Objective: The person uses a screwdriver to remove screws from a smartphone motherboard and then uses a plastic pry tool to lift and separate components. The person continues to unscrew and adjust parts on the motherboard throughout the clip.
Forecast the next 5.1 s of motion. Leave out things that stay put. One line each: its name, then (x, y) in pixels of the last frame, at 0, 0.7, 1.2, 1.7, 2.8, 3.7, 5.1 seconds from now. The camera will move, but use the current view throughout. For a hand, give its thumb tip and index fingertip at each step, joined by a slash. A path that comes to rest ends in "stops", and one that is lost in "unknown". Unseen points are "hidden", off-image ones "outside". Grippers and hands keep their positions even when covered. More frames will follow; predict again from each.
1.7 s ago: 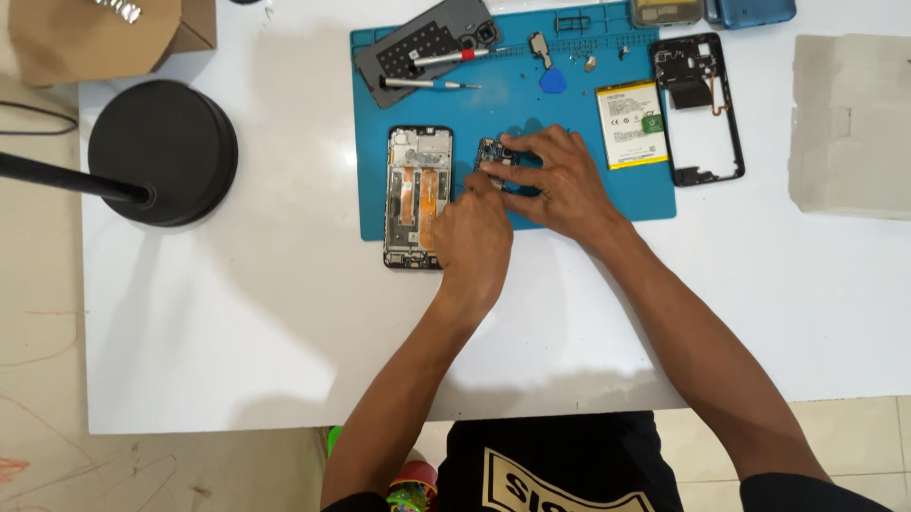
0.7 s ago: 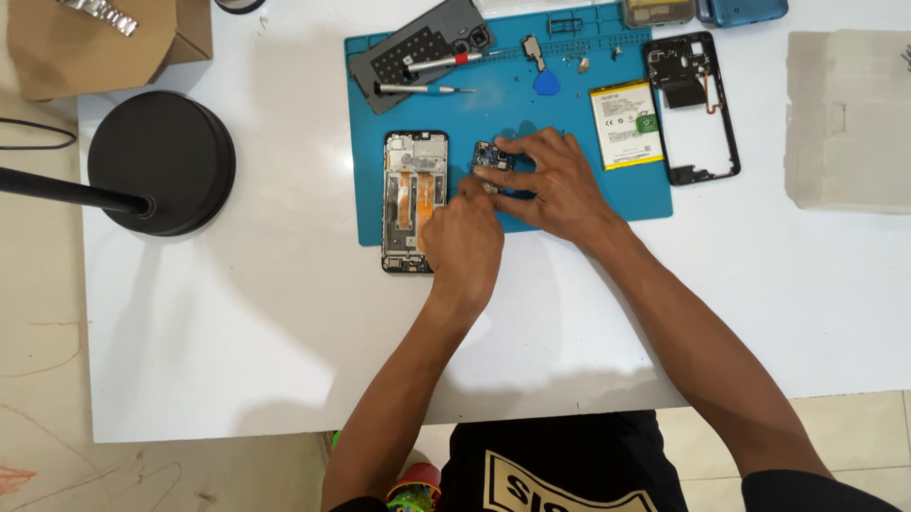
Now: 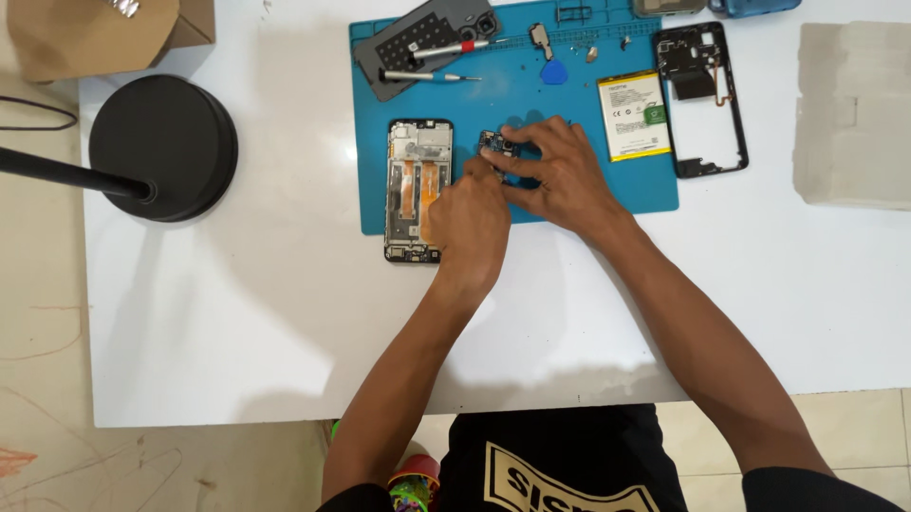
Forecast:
left hand: (483, 184)/(475, 183) (484, 181)/(474, 181) (484, 179)/(474, 179) (482, 188)/(474, 189) (483, 178)/(470, 181) (483, 181)/(470, 185) (486, 165)/(480, 149)
right hand: (485, 191)/(474, 147) (485, 192)/(472, 148) (483, 192)/(468, 145) (483, 197)/(469, 152) (483, 194)/(471, 146) (482, 196)/(470, 150) (504, 148)/(507, 110)

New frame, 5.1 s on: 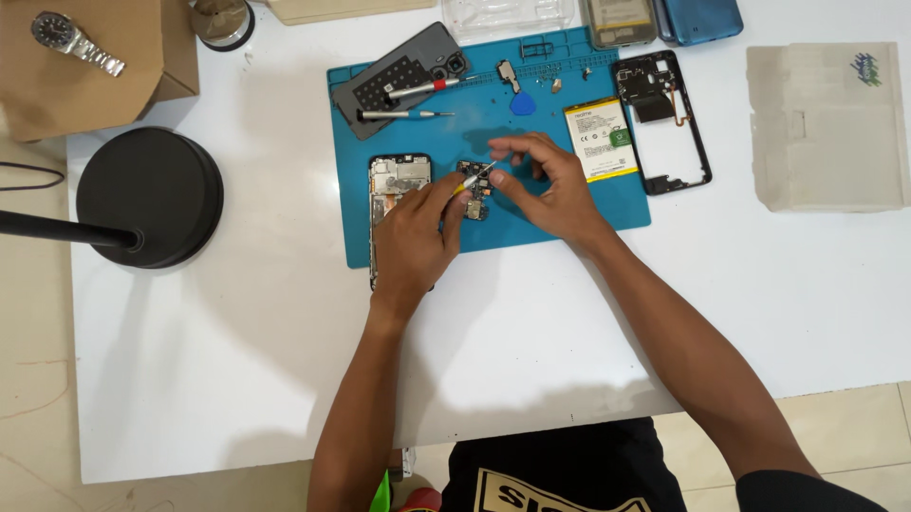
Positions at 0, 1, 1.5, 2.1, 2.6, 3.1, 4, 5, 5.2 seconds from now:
silver screwdriver with yellow band: (464, 185) (385, 193) (425, 198) (438, 208) (432, 195) (468, 219) (514, 126) stops
left hand: (467, 192)/(460, 178) (432, 188)/(426, 186) (482, 216)/(443, 192) (484, 236)/(456, 207) (465, 197)/(448, 205) (481, 222)/(478, 193) (490, 218)/(470, 195) stops
right hand: (483, 176)/(483, 140) (496, 150)/(493, 128) (463, 244)/(470, 219) (462, 260)/(476, 238) (485, 185)/(500, 167) (482, 215)/(460, 198) (480, 135)/(484, 115) (480, 139)/(488, 125) (477, 143)/(486, 128)

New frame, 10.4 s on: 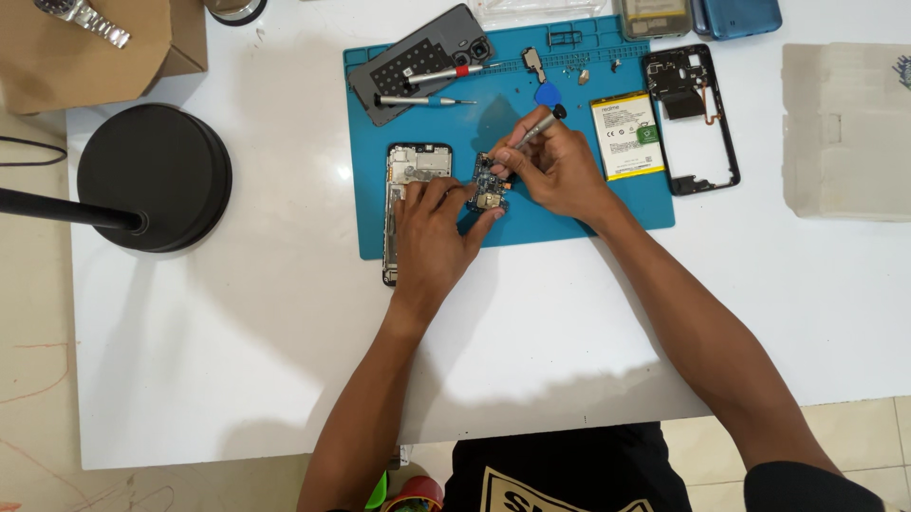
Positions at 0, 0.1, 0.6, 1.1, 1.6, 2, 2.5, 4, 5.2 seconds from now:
silver screwdriver with yellow band: (527, 137) (527, 136) (533, 168) (535, 178) stops
right hand: (487, 144)/(500, 133) (488, 143)/(501, 133) (490, 176)/(515, 165) (487, 181)/(521, 177) stops

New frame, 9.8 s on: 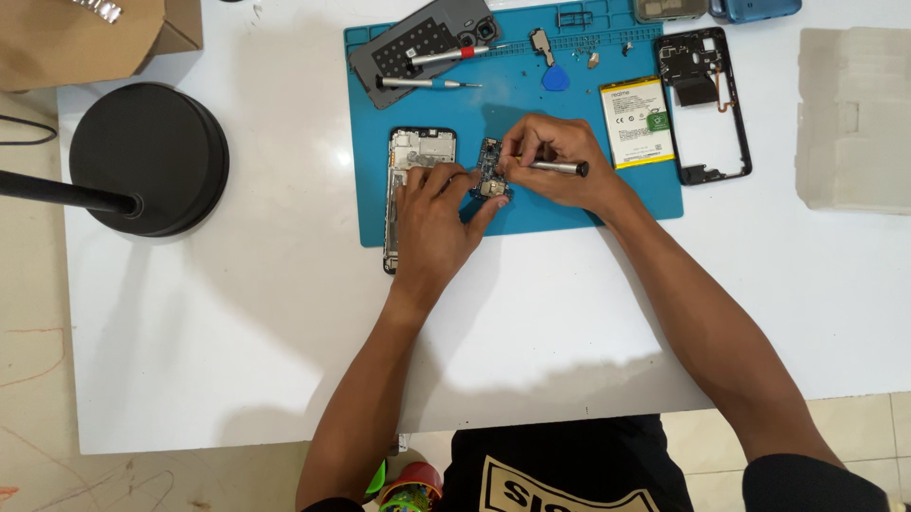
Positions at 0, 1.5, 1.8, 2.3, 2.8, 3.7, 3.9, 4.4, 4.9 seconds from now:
silver screwdriver with yellow band: (538, 165) (528, 146) (441, 173) hidden hidden hidden hidden hidden hidden
left hand: (506, 204)/(479, 180) (434, 144)/(462, 156) (430, 144)/(451, 131) (452, 187)/(453, 167) (452, 187)/(453, 177) (452, 194)/(454, 164) (454, 192)/(454, 163) (449, 193)/(452, 169) (460, 186)/(455, 164)
right hand: (488, 159)/(520, 160) (490, 145)/(511, 140) (472, 223)/(469, 162) (460, 191)/(467, 134) (461, 190)/(463, 138) (463, 181)/(461, 139) (464, 180)/(462, 138) (462, 184)/(461, 138) (466, 177)/(465, 134)

